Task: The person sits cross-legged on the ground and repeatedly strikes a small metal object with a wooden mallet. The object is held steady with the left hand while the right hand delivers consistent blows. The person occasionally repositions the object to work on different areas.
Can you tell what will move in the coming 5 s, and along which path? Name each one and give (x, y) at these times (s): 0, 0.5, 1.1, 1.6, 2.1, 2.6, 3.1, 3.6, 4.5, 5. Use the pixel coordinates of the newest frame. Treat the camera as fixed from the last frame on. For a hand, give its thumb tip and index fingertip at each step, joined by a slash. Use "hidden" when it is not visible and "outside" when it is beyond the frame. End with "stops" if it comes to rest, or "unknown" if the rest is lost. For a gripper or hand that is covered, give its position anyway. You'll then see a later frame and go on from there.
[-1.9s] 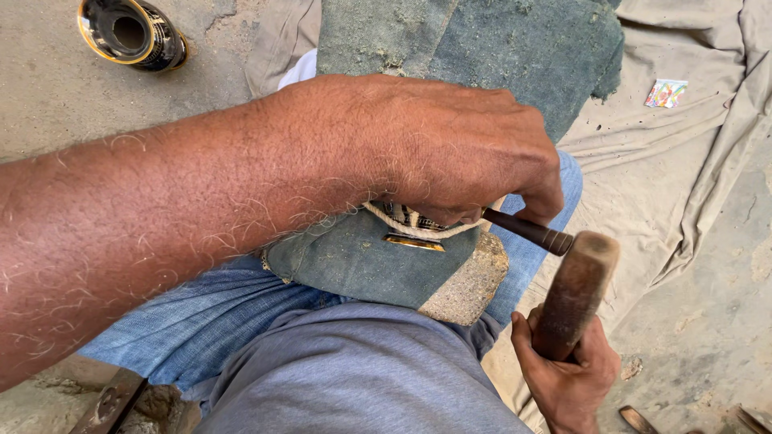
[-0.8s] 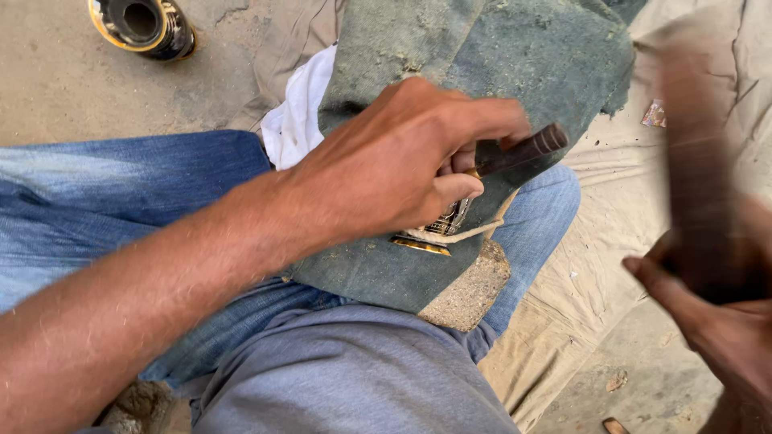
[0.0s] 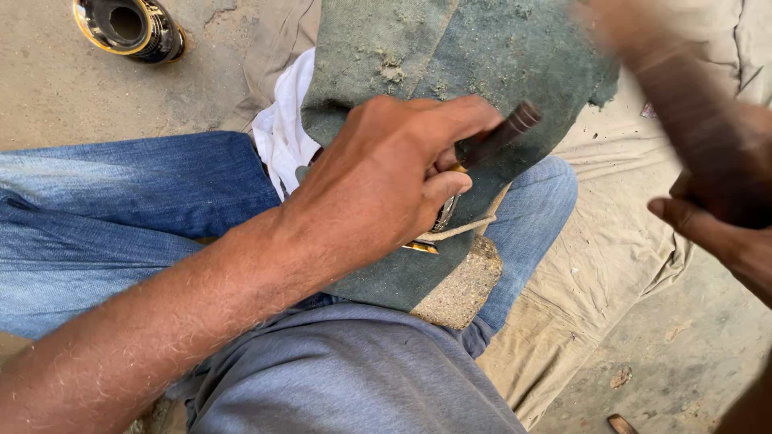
wooden mallet stick: (688, 108) (669, 267) (607, 309) (677, 270) (728, 170) (749, 270) (611, 256) (685, 232) (618, 85) (687, 200)
dark-handled engraving chisel: (497, 136) (506, 186) (511, 252) (483, 166) (493, 180) (466, 160) (514, 219) (462, 107) (492, 115) (516, 146)
left hand: (469, 185)/(495, 130) (464, 198)/(506, 174) (462, 227)/(498, 240) (467, 216)/(497, 146) (463, 219)/(500, 156) (456, 206)/(464, 144) (474, 229)/(519, 199) (465, 161)/(459, 110) (470, 162)/(489, 105) (477, 177)/(512, 132)
right hand: (651, 194)/(673, 185) (585, 283)/(635, 256) (545, 298)/(567, 305) (594, 289)/(632, 270) (655, 261)/(678, 254) (690, 244)/(703, 201) (586, 296)/(640, 265) (604, 262)/(653, 247) (632, 176)/(632, 110) (601, 256)/(632, 239)

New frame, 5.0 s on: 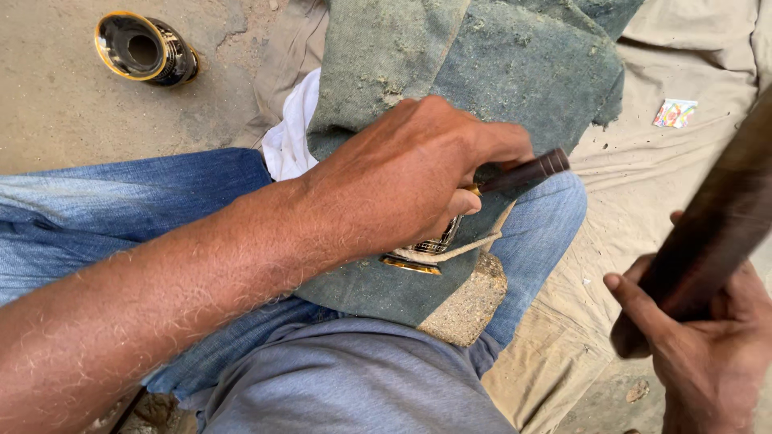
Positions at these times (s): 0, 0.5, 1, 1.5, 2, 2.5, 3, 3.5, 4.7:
wooden mallet stick: (712, 229) (689, 273) (589, 307) (628, 347) (706, 262) (767, 248) (735, 62) (642, 139) (771, 108)
dark-handled engraving chisel: (521, 175) (541, 188) (533, 218) (524, 247) (520, 179) (501, 137) (466, 125) (468, 137) (475, 114)
left hand: (480, 205)/(518, 161) (480, 206)/(528, 177) (468, 225)/(542, 211) (491, 225)/(518, 238) (468, 207)/(516, 161) (468, 184)/(501, 126) (454, 182)/(461, 126) (452, 184)/(463, 134) (450, 169)/(477, 112)
right hand: (615, 283)/(649, 267) (597, 312)/(643, 274) (515, 342)/(544, 329) (528, 329)/(555, 329) (601, 300)/(639, 281) (686, 254)/(715, 258) (643, 167)/(664, 106) (662, 197)/(687, 181) (664, 201)/(691, 179)

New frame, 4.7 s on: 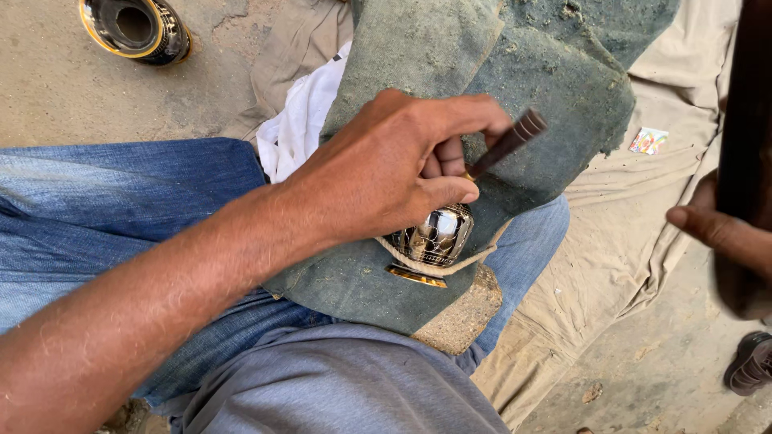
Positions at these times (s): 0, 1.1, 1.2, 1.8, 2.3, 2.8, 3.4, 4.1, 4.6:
wooden mallet stick: (748, 151) (604, 76) (715, 77) (740, 169) (739, 181) (734, 259) (635, 116) (655, 245) (630, 296)
dark-handled engraving chisel: (505, 145) (472, 128) (484, 129) (530, 158) (535, 168) (488, 135) (506, 147) (548, 214) (555, 146)
left hand: (476, 195)/(507, 143) (468, 183)/(463, 137) (473, 187)/(473, 141) (492, 205)/(533, 151) (488, 209)/(546, 164) (486, 188)/(480, 147) (489, 198)/(492, 158) (496, 232)/(546, 200) (509, 205)/(554, 152)
right hand: (649, 227)/(672, 207) (624, 150)/(644, 108) (628, 166)/(649, 124) (662, 243)/(681, 248) (647, 263)/(678, 223) (654, 208)/(673, 180) (644, 175)/(682, 152) (585, 298)/(617, 271) (542, 320)/(579, 288)

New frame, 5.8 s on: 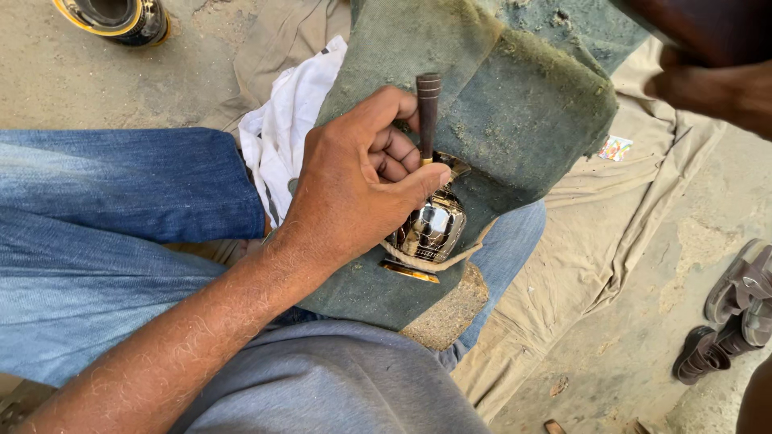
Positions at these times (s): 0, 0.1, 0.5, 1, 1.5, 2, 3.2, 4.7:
wooden mallet stick: (706, 27) (578, 60) (586, 164) (594, 278) (603, 336) (627, 340) hidden hidden
dark-handled engraving chisel: (427, 121) (430, 124) (487, 145) (534, 234) (529, 251) (534, 237) (398, 277) (383, 235)
black and gold engraved metal vase: (428, 222) (428, 222) (428, 222) (428, 222) (428, 222) (428, 222) (428, 222) (460, 257)
left hand: (446, 171)/(428, 137) (442, 174)/(429, 135) (482, 199)/(498, 139) (488, 240)/(557, 221) (466, 237)/(517, 236) (481, 247)/(546, 221) (379, 310)/(395, 267) (385, 272)/(384, 232)
right hand: (611, 73)/(618, 12) (629, 84)/(642, 22) (657, 172)/(687, 125) (520, 321)/(550, 298) (518, 328)/(529, 330) (548, 334)/(573, 320) (465, 341)/(482, 332) (462, 305)/(463, 296)

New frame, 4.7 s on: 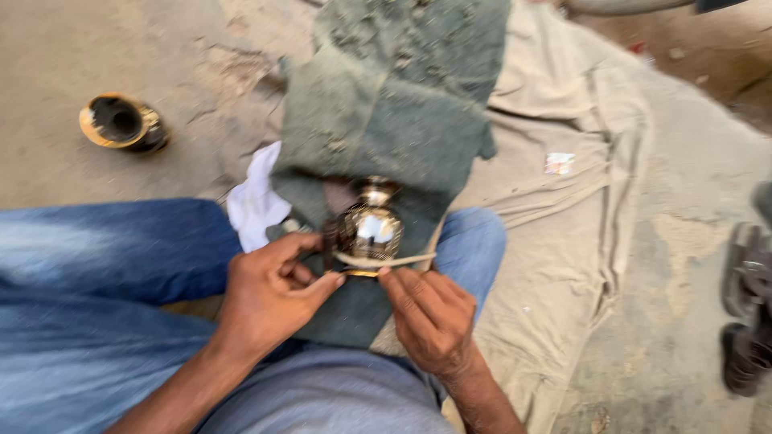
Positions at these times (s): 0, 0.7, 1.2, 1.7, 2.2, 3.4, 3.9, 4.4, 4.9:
wooden mallet stick: hidden hidden (540, 279) (532, 334) (535, 291) (557, 120) (594, 265) (572, 329) (594, 319)
dark-handled engraving chisel: (329, 245) (380, 198) (437, 227) (438, 251) (426, 223) (384, 180) (427, 210) (433, 265) (411, 246)
left hand: (337, 276)/(331, 243) (371, 233)/(381, 193) (404, 242)/(453, 215) (407, 238)/(453, 249) (393, 236)/(438, 205) (383, 218)/(379, 176) (403, 231)/(428, 196) (401, 250)/(424, 260) (380, 255)/(411, 235)
right hand: (402, 286)/(393, 272) (418, 206)/(428, 187) (463, 330)/(503, 291) (455, 340)/(471, 341) (483, 324)/(501, 316) (576, 147)/(568, 148) (528, 286)/(548, 272) (490, 310)/(502, 311) (510, 292)/(522, 292)

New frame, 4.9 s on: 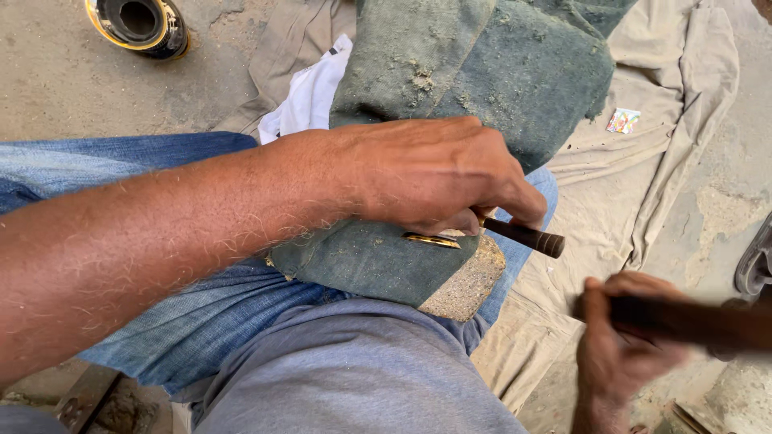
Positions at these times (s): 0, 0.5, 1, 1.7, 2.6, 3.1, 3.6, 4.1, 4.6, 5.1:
wooden mallet stick: (682, 321) (598, 252) (614, 285) (679, 225) (664, 58) (621, 66) (615, 174) (618, 257) (611, 229) (681, 217)
dark-handled engraving chisel: (521, 234) (550, 193) (544, 220) (535, 156) (450, 122) (491, 120) (539, 161) (546, 202) (551, 173) (545, 162)
left hand: (478, 237)/(525, 221) (495, 207)/(546, 183) (490, 205)/(548, 216) (482, 174)/(531, 146) (471, 159)/(446, 133) (487, 171)/(489, 119) (503, 191)/(532, 154) (499, 211)/(561, 187) (503, 186)/(571, 163) (498, 182)/(563, 143)
right hand: (582, 275)/(600, 279) (530, 283)/(550, 278) (554, 274)/(575, 270) (607, 225)/(625, 215) (672, 132)/(684, 129) (606, 128)/(609, 95) (605, 232)/(623, 220) (567, 267)/(587, 262) (557, 264)/(582, 255) (591, 245)/(615, 233)

